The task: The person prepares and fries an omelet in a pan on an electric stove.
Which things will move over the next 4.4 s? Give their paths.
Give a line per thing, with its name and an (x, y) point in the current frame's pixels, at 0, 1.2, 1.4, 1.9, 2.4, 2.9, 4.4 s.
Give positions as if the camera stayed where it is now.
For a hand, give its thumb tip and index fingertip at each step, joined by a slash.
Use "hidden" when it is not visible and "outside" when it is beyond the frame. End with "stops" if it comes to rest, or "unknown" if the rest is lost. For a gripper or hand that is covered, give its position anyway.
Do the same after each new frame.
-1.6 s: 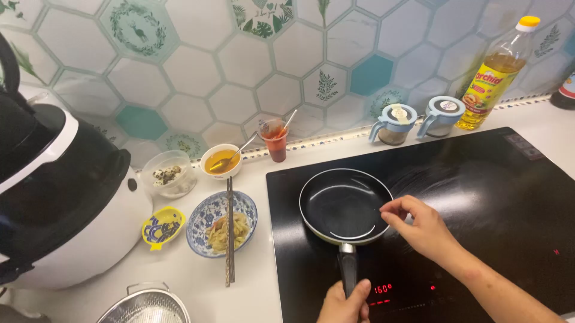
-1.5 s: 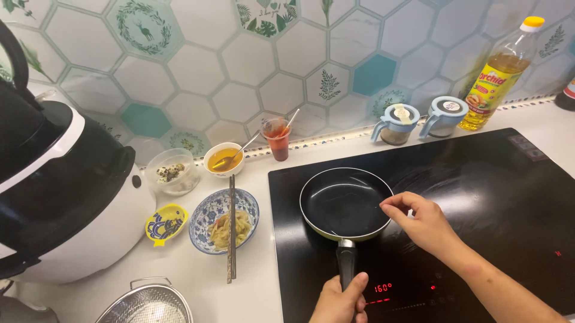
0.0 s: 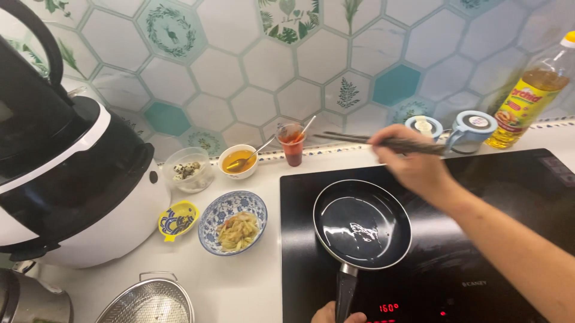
small black frying pan: (362, 225) (382, 227) (358, 212) stops
pair of dark wooden chopsticks: (382, 142) (448, 168) (422, 187) (381, 225) (376, 220) (423, 108) (407, 208)
small white egg bowl: hidden hidden hidden (287, 249) (306, 239) (312, 213) (334, 204)
left hand: (362, 317)/(348, 316) (364, 300)/(350, 308) (378, 272)/(363, 264) (266, 229)/(260, 216) (285, 241)/(292, 239) (289, 224)/(292, 219) (315, 212)/(317, 207)
right hand: (375, 149)/(374, 144) (477, 131)/(438, 157) (402, 174)/(404, 183) (324, 224)/(328, 221) (326, 221)/(330, 220) (418, 76)/(397, 109) (409, 200)/(401, 201)

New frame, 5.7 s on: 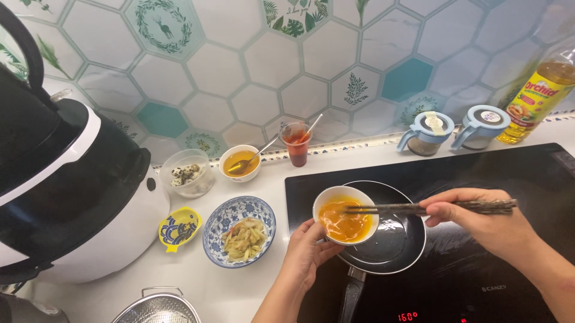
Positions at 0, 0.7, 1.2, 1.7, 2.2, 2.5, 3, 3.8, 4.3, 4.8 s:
pair of dark wooden chopsticks: (428, 209) (426, 211) (423, 217) (434, 217) (431, 216) (429, 224) (428, 220) (430, 215) (431, 224) (428, 222)
right hand: (434, 205)/(426, 203) (437, 207)/(424, 205) (435, 205)/(420, 212) (445, 206)/(431, 208) (446, 206)/(432, 208) (437, 213)/(425, 215) (443, 210)/(427, 212) (440, 209)/(425, 208) (439, 212)/(428, 217) (441, 212)/(424, 215)

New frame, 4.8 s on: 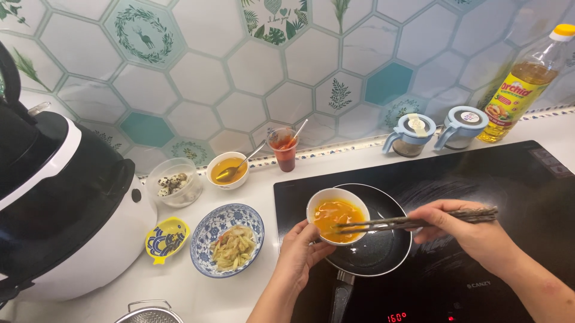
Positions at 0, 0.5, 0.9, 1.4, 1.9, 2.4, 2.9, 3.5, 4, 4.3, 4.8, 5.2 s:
pair of dark wooden chopsticks: (415, 222) (411, 216) (421, 217) (420, 216) (420, 219) (420, 213) (419, 220) (448, 203) (461, 221) (454, 229) (453, 231) (460, 227)
small white egg bowl: (338, 216) (338, 217) (339, 214) (342, 213) (342, 214) (337, 214) (337, 214) (337, 216) (336, 212) (336, 211) (334, 201) (360, 187)
left hand: (318, 227)/(320, 219) (318, 227)/(320, 220) (318, 224)/(321, 217) (321, 223)/(323, 215) (320, 226)/(323, 217) (317, 225)/(320, 217) (316, 224)/(319, 216) (319, 221)/(315, 215) (321, 217)/(310, 209) (323, 216)/(310, 205) (338, 214)/(316, 185) (354, 211)/(343, 169)
right hand: (427, 211)/(411, 215) (428, 207)/(412, 209) (432, 201)/(415, 212) (438, 194)/(420, 208) (439, 199)/(420, 211) (441, 196)/(423, 203) (429, 212)/(415, 211) (478, 188)/(454, 198) (482, 206)/(463, 214) (472, 212)/(454, 219) (469, 216)/(453, 223) (486, 213)/(467, 220)

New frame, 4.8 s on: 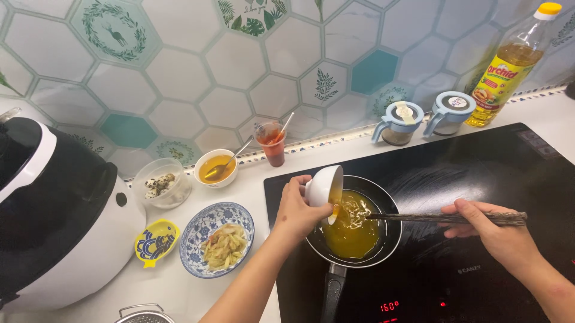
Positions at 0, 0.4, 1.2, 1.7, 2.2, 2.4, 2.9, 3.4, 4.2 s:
pair of dark wooden chopsticks: (446, 218) (453, 213) (470, 196) (476, 186) (455, 193) (439, 205) (453, 203) (346, 178) (165, 252)
small white egg bowl: (325, 194) (351, 179) (392, 172) (411, 163) (402, 157) (356, 158) (341, 204) (281, 226) (126, 282)
left hand: (330, 207)/(307, 178) (344, 204)/(332, 162) (356, 202)/(361, 155) (370, 197)/(373, 143) (374, 192)/(362, 142) (347, 177)/(324, 152) (323, 208)/(328, 206) (262, 234)/(270, 228) (119, 299)/(121, 288)
right hand: (461, 202)/(446, 210) (478, 198)/(460, 206) (497, 182)/(476, 190) (502, 171)/(473, 180) (485, 181)/(460, 190) (478, 193)/(456, 201) (494, 192)/(474, 201) (383, 156)/(374, 171) (200, 218)/(189, 236)

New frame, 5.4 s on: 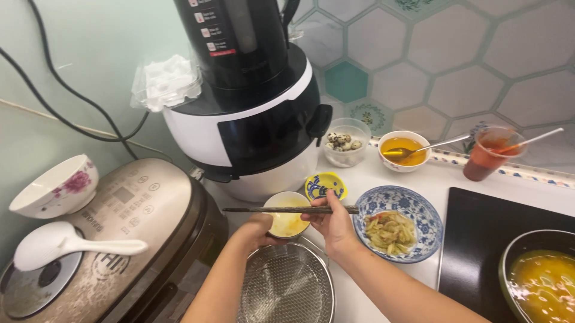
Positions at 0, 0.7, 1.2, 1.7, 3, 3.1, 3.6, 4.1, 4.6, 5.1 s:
small black frying pan: (546, 279) (546, 279) (521, 269) (563, 296) outside outside outside outside outside (573, 302)
pair of dark wooden chopsticks: (290, 210) outside outside outside outside outside outside outside outside outside
small white egg bowl: (287, 214) (319, 228) stops
left hand: (275, 220)/(284, 218) (417, 312)/(401, 301) outside outside outside outside outside outside outside outside
right hand: (331, 192)/(317, 204) outside outside outside outside outside outside outside outside outside

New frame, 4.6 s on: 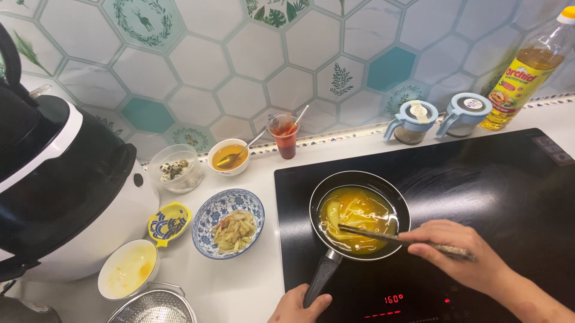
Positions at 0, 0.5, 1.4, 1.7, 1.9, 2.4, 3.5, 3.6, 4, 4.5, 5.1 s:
pair of dark wooden chopsticks: (404, 241) (385, 240) (417, 253) (431, 247) (437, 266) (388, 238) (409, 251) (412, 259) (395, 233) (422, 244) (443, 265)
left hand: (327, 297)/(314, 308) (327, 297)/(314, 306) (319, 291)/(305, 302) (316, 290)/(302, 301) (315, 291)/(301, 301) (316, 292)/(302, 301) (314, 291)/(301, 299) (314, 289)/(300, 297) (314, 287)/(301, 295) (312, 293)/(297, 301) (313, 293)/(300, 302)
right hand: (412, 253)/(403, 237) (390, 259)/(381, 239) (422, 278)/(413, 259) (432, 265)/(425, 248) (437, 283)/(430, 268) (387, 260)/(383, 243) (410, 272)/(404, 255) (412, 280)/(407, 264) (396, 251)/(393, 238) (421, 261)/(417, 247) (439, 275)/(435, 267)

